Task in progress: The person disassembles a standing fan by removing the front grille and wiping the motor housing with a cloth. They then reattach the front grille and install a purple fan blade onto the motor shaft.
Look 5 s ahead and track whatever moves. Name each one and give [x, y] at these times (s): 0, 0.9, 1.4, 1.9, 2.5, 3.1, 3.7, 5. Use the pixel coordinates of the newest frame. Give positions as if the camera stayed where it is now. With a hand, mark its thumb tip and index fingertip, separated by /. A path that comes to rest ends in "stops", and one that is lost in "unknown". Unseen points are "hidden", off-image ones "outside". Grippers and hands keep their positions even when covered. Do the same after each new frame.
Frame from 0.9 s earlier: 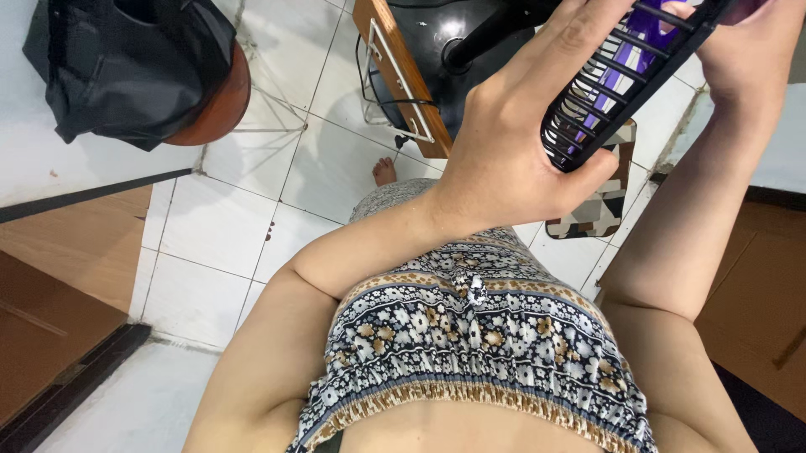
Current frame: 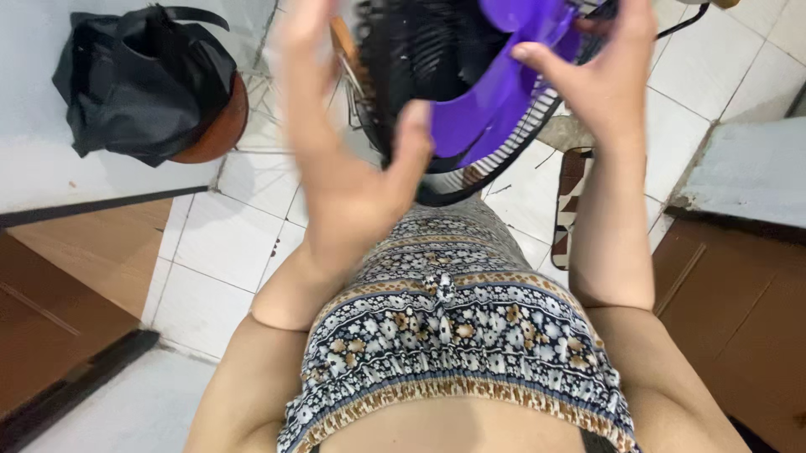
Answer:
black standing fan with rear grille: [472, 76] outside stops
purple fan blade: [516, 44] outside outside outside outside outside outside outside
left hand: [417, 113]/[343, 22] outside outside outside outside outside outside outside
right hand: [524, 54]/outside [557, 1]/outside unknown

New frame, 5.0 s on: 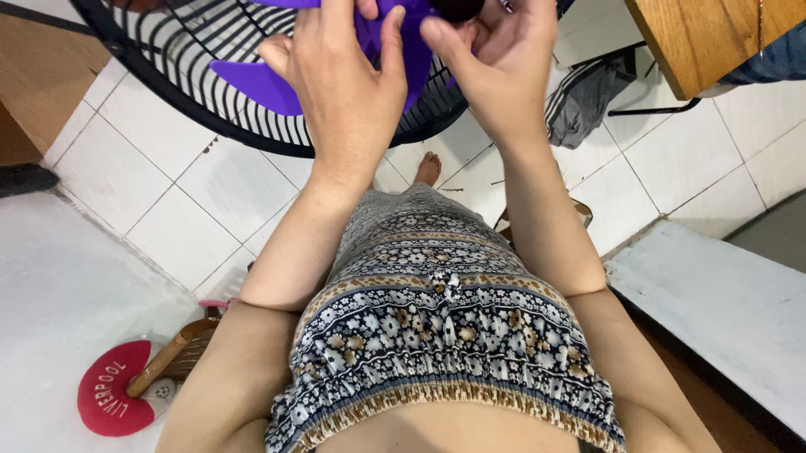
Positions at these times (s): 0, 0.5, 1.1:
purple fan blade: [409, 19] outside outside
black blade locking cap: [457, 8] outside outside
left hand: [399, 8]/outside outside [380, 11]/[351, 3]
right hand: [435, 22]/outside [425, 5]/outside outside

